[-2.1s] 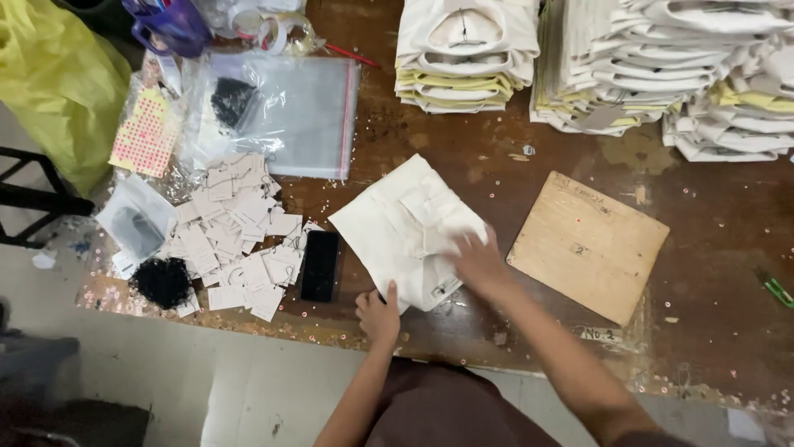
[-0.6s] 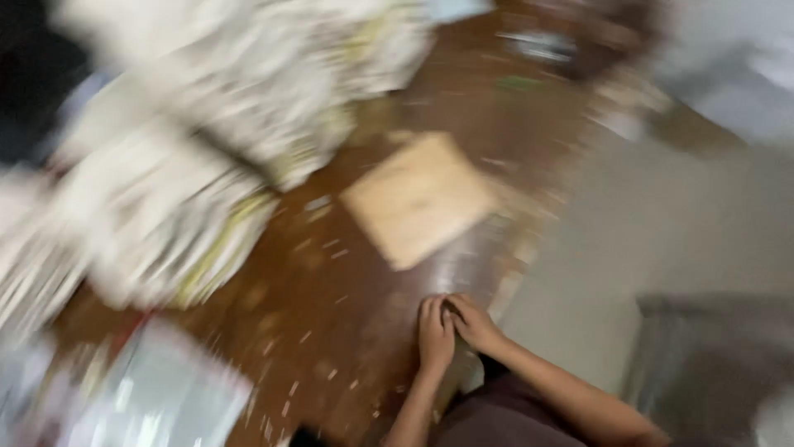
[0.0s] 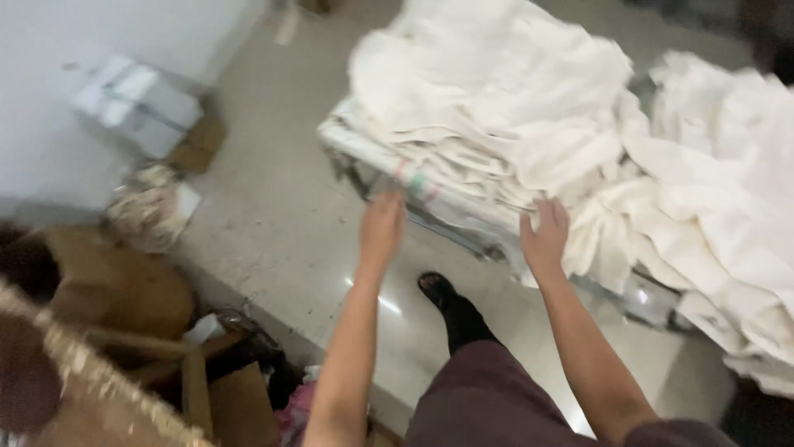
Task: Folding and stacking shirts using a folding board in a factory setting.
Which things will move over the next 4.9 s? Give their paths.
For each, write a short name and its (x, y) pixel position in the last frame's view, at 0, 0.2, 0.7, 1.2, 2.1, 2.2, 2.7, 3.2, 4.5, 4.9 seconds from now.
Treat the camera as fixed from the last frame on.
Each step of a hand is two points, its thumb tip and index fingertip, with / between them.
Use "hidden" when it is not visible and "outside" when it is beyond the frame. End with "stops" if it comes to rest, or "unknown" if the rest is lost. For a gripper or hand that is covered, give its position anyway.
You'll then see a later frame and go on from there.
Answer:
cream collared shirt: (490, 93) (502, 69) (434, 162) (327, 427) outside outside outside outside outside outside
left hand: (401, 210)/(401, 196) (409, 142)/(419, 117) (349, 241)/(356, 235) outside outside outside outside outside outside outside
right hand: (526, 215)/(536, 203) (533, 189)/(535, 177) (448, 314)/(446, 312) (390, 286)/(384, 277) outside outside outside outside outside outside

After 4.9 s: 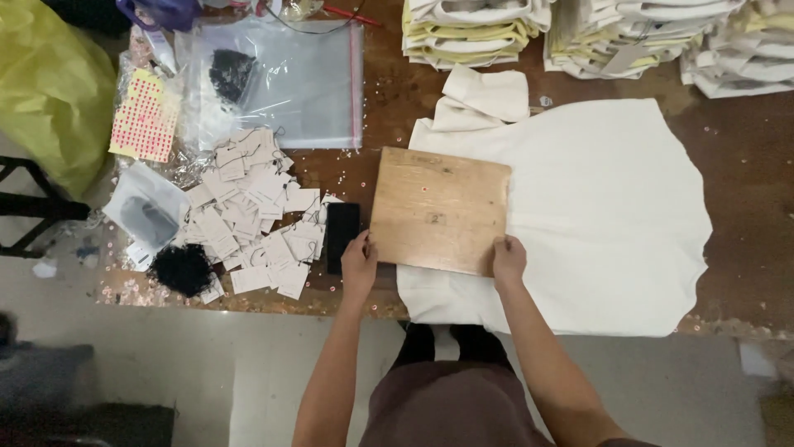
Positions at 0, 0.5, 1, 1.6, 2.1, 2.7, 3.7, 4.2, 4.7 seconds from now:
cream collared shirt: (552, 217) (552, 217) (567, 238) (572, 205) (595, 190) (591, 188) (576, 177) (576, 179) (590, 165)
wooden folding board: (439, 211) (409, 203) stops
left hand: (376, 247)/(368, 234) (404, 331)/(387, 315) (447, 329)/(442, 336) (401, 301)/(384, 292) (474, 235)/(476, 219) (456, 238)/(449, 217) (452, 235)/(444, 215) (452, 236)/(444, 215) (448, 215)/(445, 201)
right hand: (500, 241)/(504, 239) (606, 345)/(597, 352) (631, 338)/(631, 334) (649, 279)/(674, 281) (551, 168)/(547, 144) (676, 265)/(666, 272) (679, 266)/(685, 285) (681, 262)/(681, 271) (740, 223)/(746, 225)

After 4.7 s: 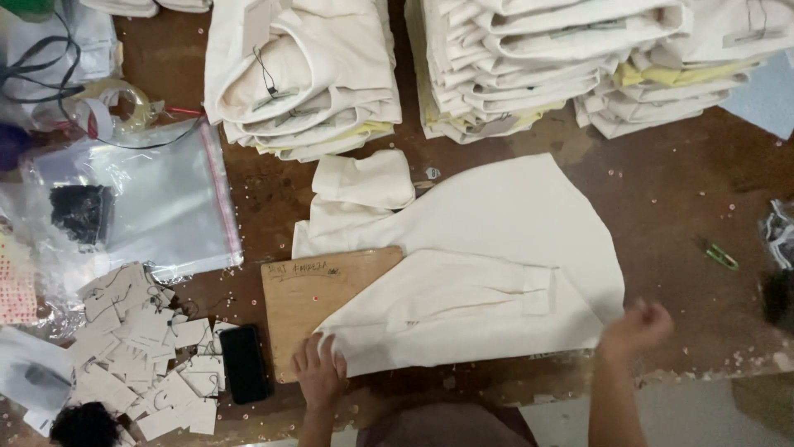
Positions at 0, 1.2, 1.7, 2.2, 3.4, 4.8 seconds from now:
cream collared shirt: (471, 271) (456, 311) (437, 347) (453, 324) (448, 303) (358, 320)
wooden folding board: (310, 298) (310, 298) (310, 298) (310, 298) (310, 298) (292, 306)
left hand: (332, 348)/(329, 330) (335, 348)/(327, 345) (345, 368)/(356, 365) (340, 365)/(341, 349) (610, 369)/(606, 345) (299, 391)/(296, 393)
right hand: (635, 309)/(641, 309) (303, 272)/(294, 261) outside (362, 317)/(388, 283) (572, 261)/(570, 254) (334, 295)/(339, 267)

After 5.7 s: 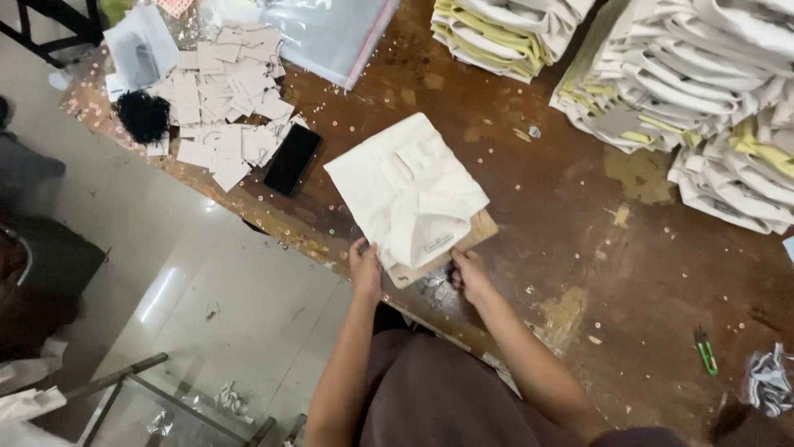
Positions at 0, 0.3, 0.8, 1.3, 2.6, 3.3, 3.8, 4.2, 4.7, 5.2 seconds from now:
cream collared shirt: (407, 192) (408, 192) (393, 175) (388, 166) stops
wooden folding board: (447, 252) (556, 309) (557, 248) stops
paper hang tag with string: hidden hidden hidden (292, 107) (386, 221) (394, 257) (395, 270) (383, 256) stops
left hand: (376, 244)/(365, 240) (373, 241)/(364, 240) (329, 197)/(329, 198) (266, 108)/(272, 97) (380, 215)/(380, 212) (379, 237)/(378, 229) (383, 223)/(385, 224) (380, 209)/(381, 209) (373, 197)/(376, 194) (364, 208)/(370, 194)
right hand: (458, 257)/(459, 261) (608, 335)/(609, 340) (360, 196)/(377, 172) (355, 178)/(376, 161) (394, 208)/(388, 213) (448, 230)/(444, 235) (399, 230)/(396, 232) (380, 238)/(392, 228) (375, 251)/(375, 240) (388, 243)/(388, 235)

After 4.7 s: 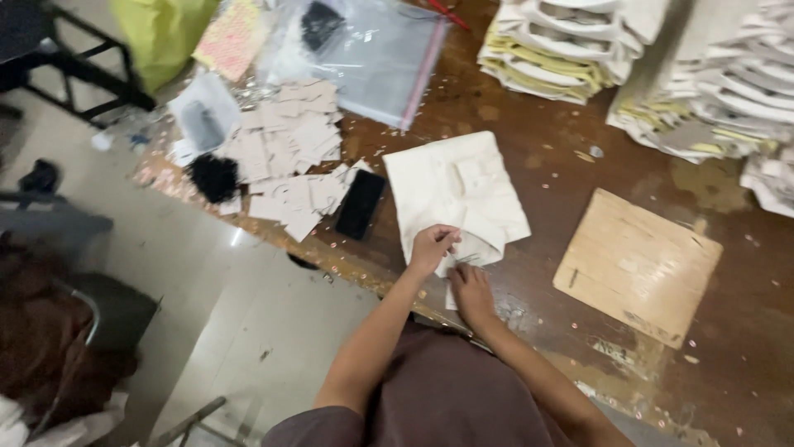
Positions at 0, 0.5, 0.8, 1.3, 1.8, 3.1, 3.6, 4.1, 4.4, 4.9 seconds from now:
cream collared shirt: (455, 201) (455, 201) (455, 201) (455, 201) (455, 201) (455, 201) (451, 198) (447, 210) (451, 213) (467, 249)
paper hang tag with string: (453, 296) (456, 291) (456, 293) (459, 297) (457, 285) (452, 285) (450, 222) (437, 227) (437, 227) (443, 273)
left hand: (455, 236)/(456, 233) (450, 249)/(452, 234) (459, 264)/(468, 246) (448, 262)/(455, 245) (449, 254)/(452, 237) (441, 248)/(445, 240) (375, 221)/(357, 198) (375, 193)/(355, 166) (386, 220)/(368, 202) (430, 260)/(402, 239)
right hand: (453, 287)/(451, 275) (469, 278)/(468, 270) (472, 272)/(470, 268) (470, 289)/(470, 284) (457, 256)/(457, 250) (459, 291)/(469, 286) (462, 215)/(469, 193) (435, 220)/(452, 208) (465, 224)/(480, 211) (499, 246)/(520, 241)

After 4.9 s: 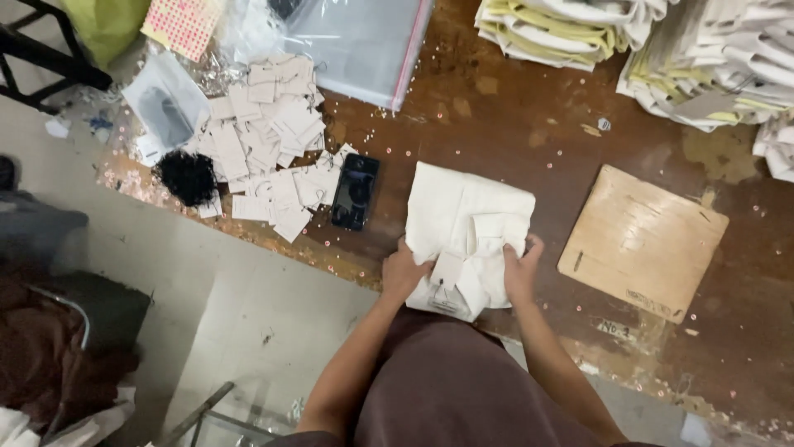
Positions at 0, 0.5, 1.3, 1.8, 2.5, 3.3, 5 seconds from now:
cream collared shirt: (469, 238) (459, 181) (503, 188) (563, 289) (505, 310) (513, 228) (448, 143)
clear plastic bag: (360, 47) (360, 47) (458, 121) (467, 200) (505, 218) (508, 222) (450, 120)
left hand: (432, 258)/(401, 235) (445, 200)/(443, 207) (435, 173)/(434, 176) (507, 267)/(511, 239) (522, 241)/(533, 241) (518, 307)/(517, 255) (395, 57)/(397, 58)
right hand: (504, 240)/(526, 232) (452, 190)/(460, 193) (496, 210)/(508, 209) (556, 305)/(561, 302) (519, 321)/(524, 319) (507, 250)/(530, 221) (449, 171)/(453, 154)

